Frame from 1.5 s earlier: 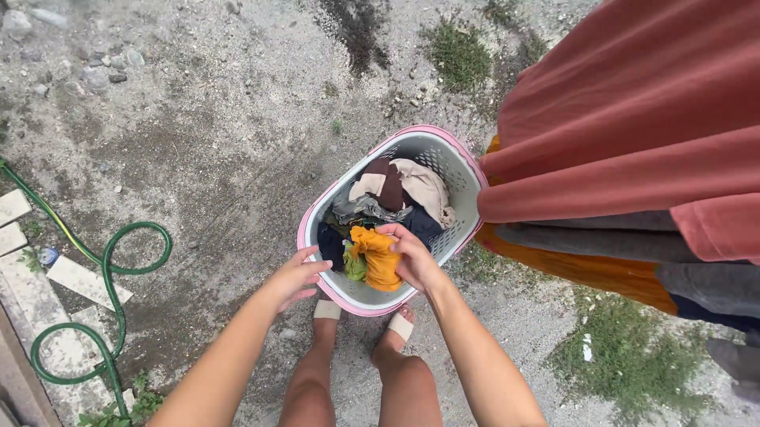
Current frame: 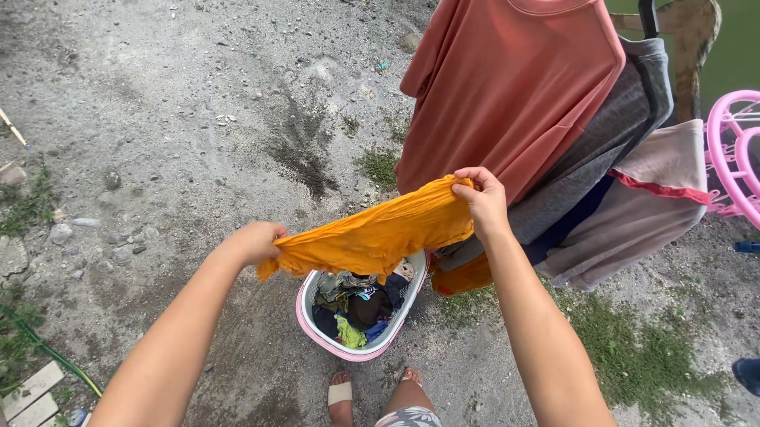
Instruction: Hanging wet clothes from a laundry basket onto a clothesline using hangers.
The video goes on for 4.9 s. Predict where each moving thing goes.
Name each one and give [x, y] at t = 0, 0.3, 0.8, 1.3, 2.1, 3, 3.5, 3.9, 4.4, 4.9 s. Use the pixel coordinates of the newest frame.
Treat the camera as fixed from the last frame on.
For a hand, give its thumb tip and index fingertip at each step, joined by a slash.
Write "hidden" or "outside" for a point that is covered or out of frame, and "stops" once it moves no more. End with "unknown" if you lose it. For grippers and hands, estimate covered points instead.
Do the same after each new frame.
orange printed T-shirt: [370, 235] [350, 223] [312, 187] [342, 239] [404, 239] [420, 238] [390, 247] [397, 259] [376, 239] [362, 248]
left hand: [277, 258]/[284, 244] [256, 167]/[248, 154] [288, 152]/[317, 137] [253, 191]/[262, 177] [343, 238]/[339, 210] [373, 194]/[366, 197] [347, 176]/[347, 172] [345, 191]/[346, 176] [324, 218]/[333, 204] [327, 190]/[331, 183]
right hand: [454, 185]/[455, 175] [433, 222]/[425, 202] [371, 207]/[387, 165] [422, 189]/[414, 187] [418, 181]/[413, 180] [459, 217]/[477, 223] [430, 253]/[420, 239] [433, 252]/[437, 221] [440, 232]/[441, 225] [420, 242]/[424, 241]

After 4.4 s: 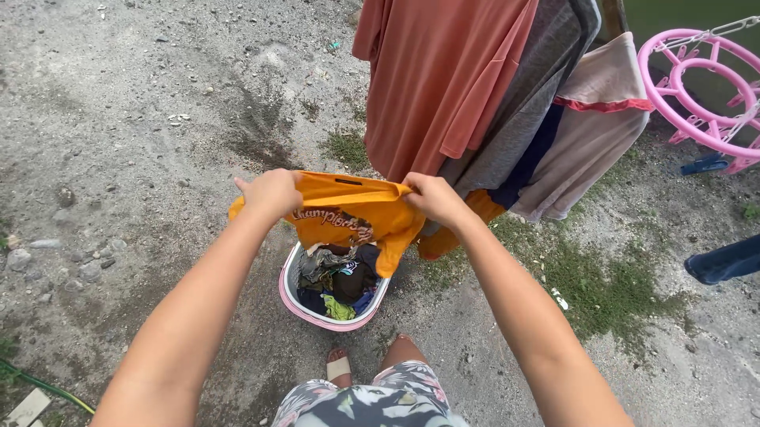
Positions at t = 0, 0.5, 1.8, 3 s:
orange printed T-shirt: [344, 213] [331, 223] [385, 217] [458, 180]
left hand: [290, 202]/[298, 187] [285, 171]/[289, 164] [299, 196]/[302, 190] [496, 92]/[499, 95]
right hand: [404, 196]/[404, 190] [387, 208]/[391, 208] [425, 175]/[432, 173] [545, 191]/[541, 190]

